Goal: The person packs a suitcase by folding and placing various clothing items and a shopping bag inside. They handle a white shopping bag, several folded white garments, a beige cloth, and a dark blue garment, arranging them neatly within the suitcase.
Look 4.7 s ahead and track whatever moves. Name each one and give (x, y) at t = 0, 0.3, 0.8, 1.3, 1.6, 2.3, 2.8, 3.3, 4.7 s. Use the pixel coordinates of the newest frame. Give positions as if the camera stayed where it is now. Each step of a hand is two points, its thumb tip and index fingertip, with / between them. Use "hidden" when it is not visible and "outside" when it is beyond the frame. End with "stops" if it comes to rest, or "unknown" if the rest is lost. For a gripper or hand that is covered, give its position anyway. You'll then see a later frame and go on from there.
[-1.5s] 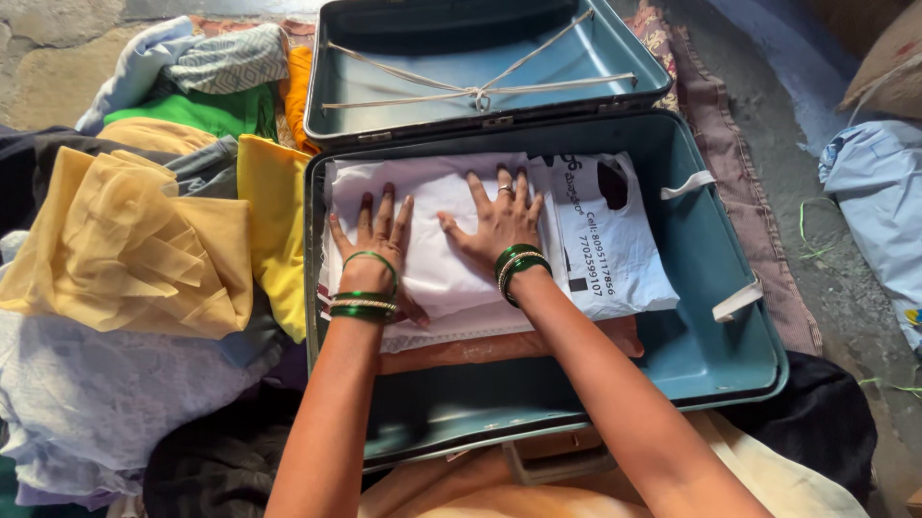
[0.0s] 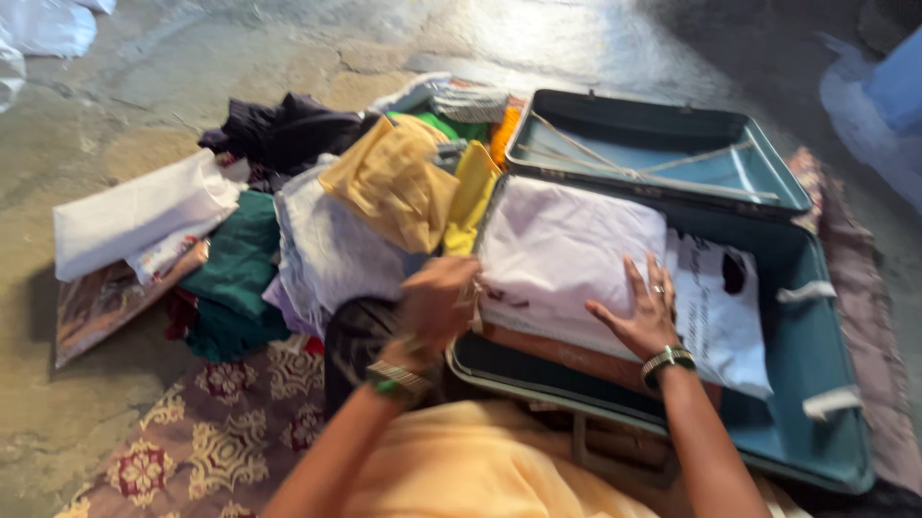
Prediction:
white cloth with green border: (137, 216) (137, 216) (161, 215) (165, 216) (180, 220) (484, 375) (503, 407) (585, 367) (784, 288)
left hand: (472, 284)/(474, 269) (213, 194)/(212, 192) (208, 223)/(195, 191) (206, 228)/(207, 233) (203, 224)/(204, 211) (563, 449)/(585, 416) (424, 340)/(359, 297) (490, 310)/(462, 257) (616, 248)/(602, 204)
right hand: (588, 313)/(627, 257) (589, 311)/(626, 258) (603, 308)/(638, 251) (601, 309)/(638, 252) (594, 308)/(632, 254) (611, 313)/(574, 318) (552, 383)/(596, 322) (662, 365)/(657, 300) (865, 281)/(843, 282)

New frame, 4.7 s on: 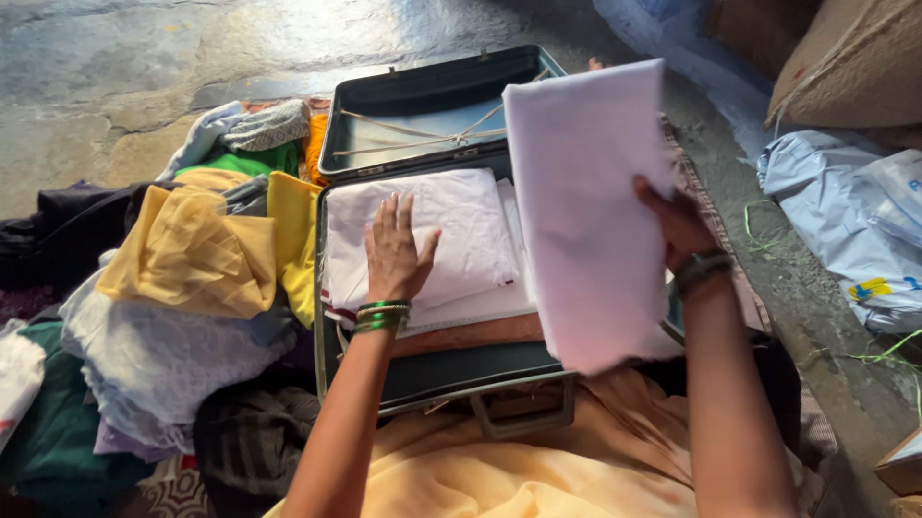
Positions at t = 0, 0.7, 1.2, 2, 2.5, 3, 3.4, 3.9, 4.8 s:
white cloth with green border: (591, 216) (559, 243) (569, 240) (574, 247) (563, 247) stops
left hand: (438, 235)/(410, 197) (434, 255)/(410, 217) (435, 255)/(408, 218) (436, 251)/(410, 216) (405, 322)/(404, 298) (235, 383)/(220, 366) (227, 380)/(221, 371) (339, 313)/(331, 294) (302, 266)/(318, 253)
right hand: (642, 188)/(634, 191) (538, 218)/(540, 189) (500, 213)/(489, 181) (520, 249)/(512, 213) (525, 315)/(519, 266) (528, 297)/(518, 275) (530, 295)/(516, 275) (519, 280)/(525, 261) (441, 256)/(459, 260)

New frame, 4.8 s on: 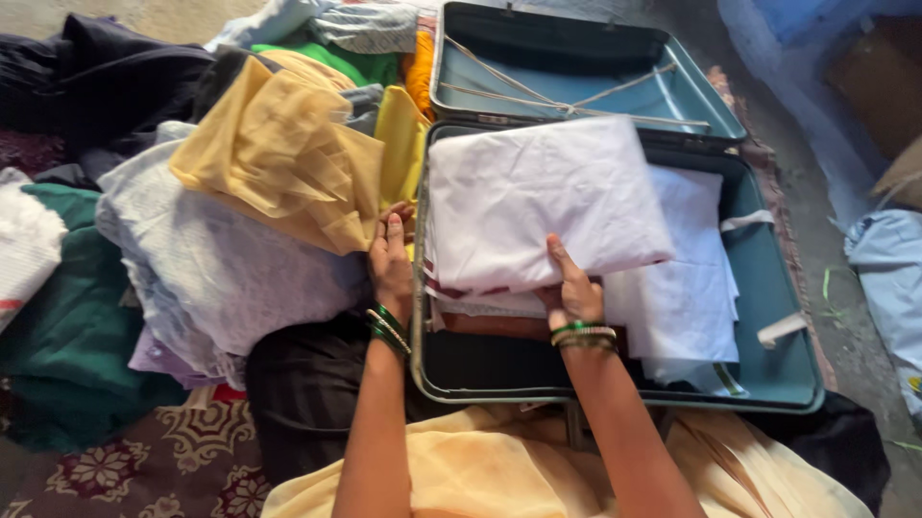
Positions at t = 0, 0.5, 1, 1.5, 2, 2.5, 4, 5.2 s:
white cloth with maroon border: (545, 204) (204, 368) (161, 376) stops
white cloth with green border: (680, 273) (680, 273) (680, 273) (680, 273) (682, 252) (598, 179) (518, 311) (39, 482)
left hand: (393, 213)/(407, 201) (393, 229)/(410, 222) (397, 226)/(403, 220) (400, 228)/(402, 219) (398, 228)/(398, 218) (408, 235)/(406, 224) (469, 332)/(448, 318) outside
right hand: (550, 242)/(555, 249) (286, 402)/(223, 393) (519, 306)/(517, 269) (608, 312)/(653, 261) (683, 301)/(689, 260) (617, 320)/(590, 262) (607, 309)/(609, 282) (609, 307)/(611, 280)

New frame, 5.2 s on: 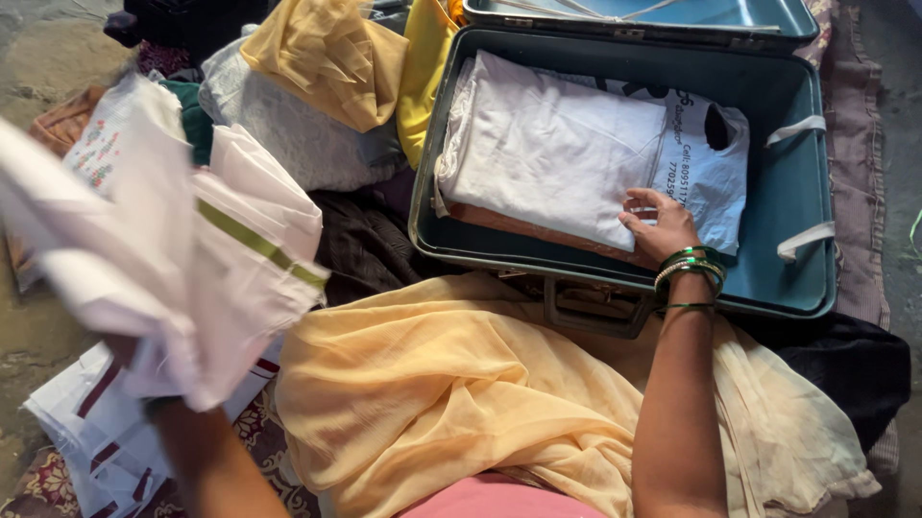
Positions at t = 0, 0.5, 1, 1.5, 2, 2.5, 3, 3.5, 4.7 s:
white cloth with green border: (166, 266) (230, 236) (250, 238) stops
plain white folded cloth: (550, 151) (550, 151) (550, 151) (550, 151) (568, 140) (252, 155) (152, 317) (177, 304) (202, 222)
white Royal shopping bag: (694, 165) (694, 165) (694, 165) (694, 165) (694, 165) (694, 165) (694, 165) (694, 165) (594, 151)
left hand: (156, 318)/(157, 297) (223, 282)/(195, 268) (353, 184)/(335, 157) (512, 228)/(530, 176) (509, 174)/(517, 158) (97, 214)/(101, 171) (182, 328)/(190, 323) (144, 252)/(110, 247) (272, 193)/(278, 181)
right hand: (621, 217)/(630, 194) (620, 217)/(627, 194) (619, 218)/(625, 195) (621, 222)/(644, 189) (685, 170)/(687, 170) (651, 183)/(663, 176) (635, 199)/(652, 183) (630, 207)/(647, 187) (638, 186)/(612, 196)

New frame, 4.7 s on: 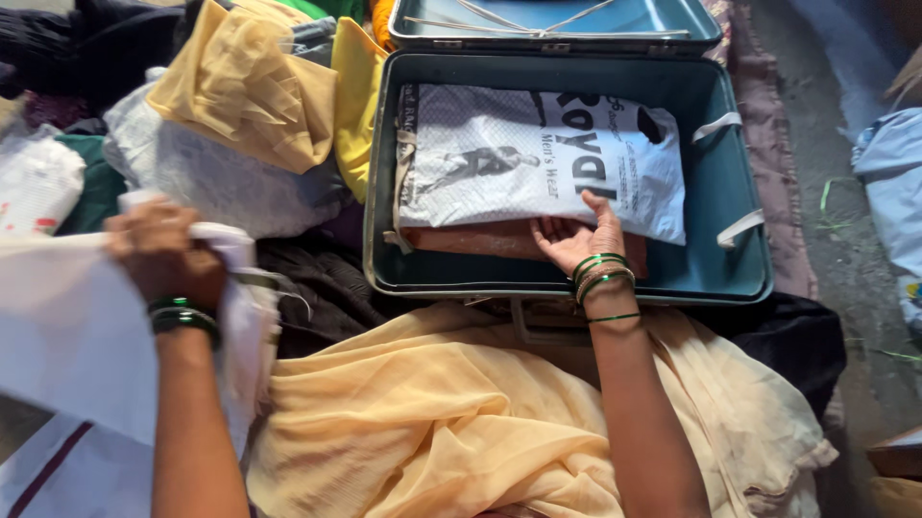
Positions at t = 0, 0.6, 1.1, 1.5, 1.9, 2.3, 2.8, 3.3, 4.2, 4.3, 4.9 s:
plain white folded cloth: (94, 331) (45, 340) outside outside outside outside outside outside hidden hidden hidden
white Royal shopping bag: (536, 161) (534, 158) (528, 112) (304, 229) (249, 306) (336, 280) (106, 305) (76, 332) (106, 317) stops
orange plastic packet: (483, 240) (483, 240) (483, 240) (483, 240) (483, 240) (483, 240) (483, 240) (483, 240) (525, 188) (528, 187) (506, 237)
left hand: (193, 248)/(199, 234) (144, 239)/(144, 240) (142, 238)/(67, 235) (122, 355)/(147, 302) outside outside outside (104, 286)/(17, 281) (454, 221)/(390, 212) (453, 217)/(396, 216) (469, 240)/(462, 232)
right hand: (584, 195)/(559, 204) (541, 166)/(542, 164) (559, 172)/(552, 146) (492, 226)/(461, 227) (360, 324)/(352, 301) (417, 301)/(395, 262) (207, 348)/(202, 314) (407, 285)/(399, 248) (592, 251)/(629, 225) (596, 243)/(631, 230) (619, 222)/(601, 227)

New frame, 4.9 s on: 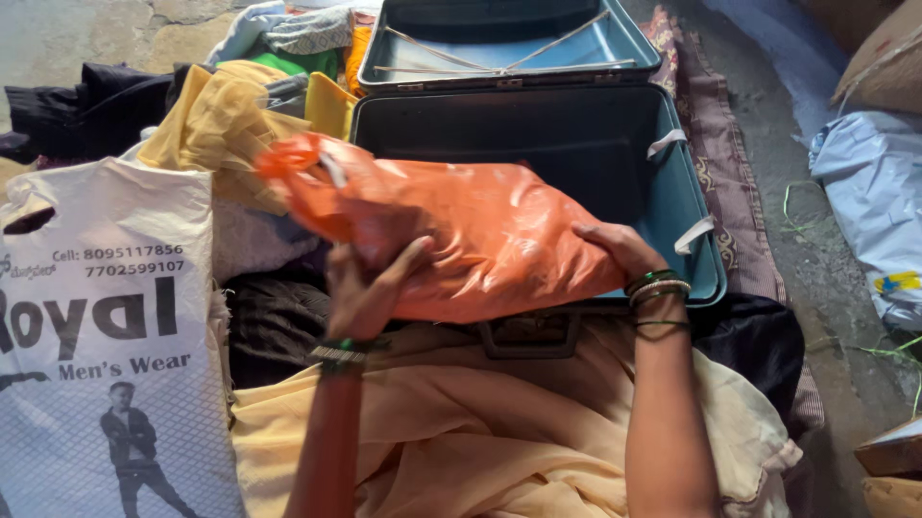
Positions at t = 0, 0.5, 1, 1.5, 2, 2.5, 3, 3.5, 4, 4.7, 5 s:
white Royal shopping bag: (108, 345) (108, 345) (108, 345) (87, 295) (81, 315) (78, 347) (89, 323) stops
orange plastic packet: (447, 237) (114, 306) (76, 368) (142, 428) (142, 428) (142, 428) (142, 428) (142, 428) (142, 428) (142, 428) hidden
beige sheer cloth: (216, 129) (216, 129) (216, 129) (216, 129) (216, 129) (216, 129) (216, 129) (235, 124) (325, 217) (558, 240) (596, 225)
left hand: (421, 244)/(416, 239) (62, 399)/(19, 418) (57, 415)/outside (241, 267)/(186, 228) (177, 250)/(128, 249) (111, 255)/(64, 249) (284, 218)/(239, 186) (288, 188)/(237, 177) (283, 254)/(274, 225) (489, 247)/(509, 191) (494, 237)/(500, 225)
right hand: (579, 225)/(567, 231) (349, 325)/(344, 273) (251, 480)/(227, 424) (361, 401)/(315, 374) (539, 265)/(542, 236) (541, 278)/(550, 248) (543, 280)/(554, 251) (544, 276)/(553, 249) (548, 277)/(556, 248) (569, 255)/(554, 219) (620, 193)/(615, 174)

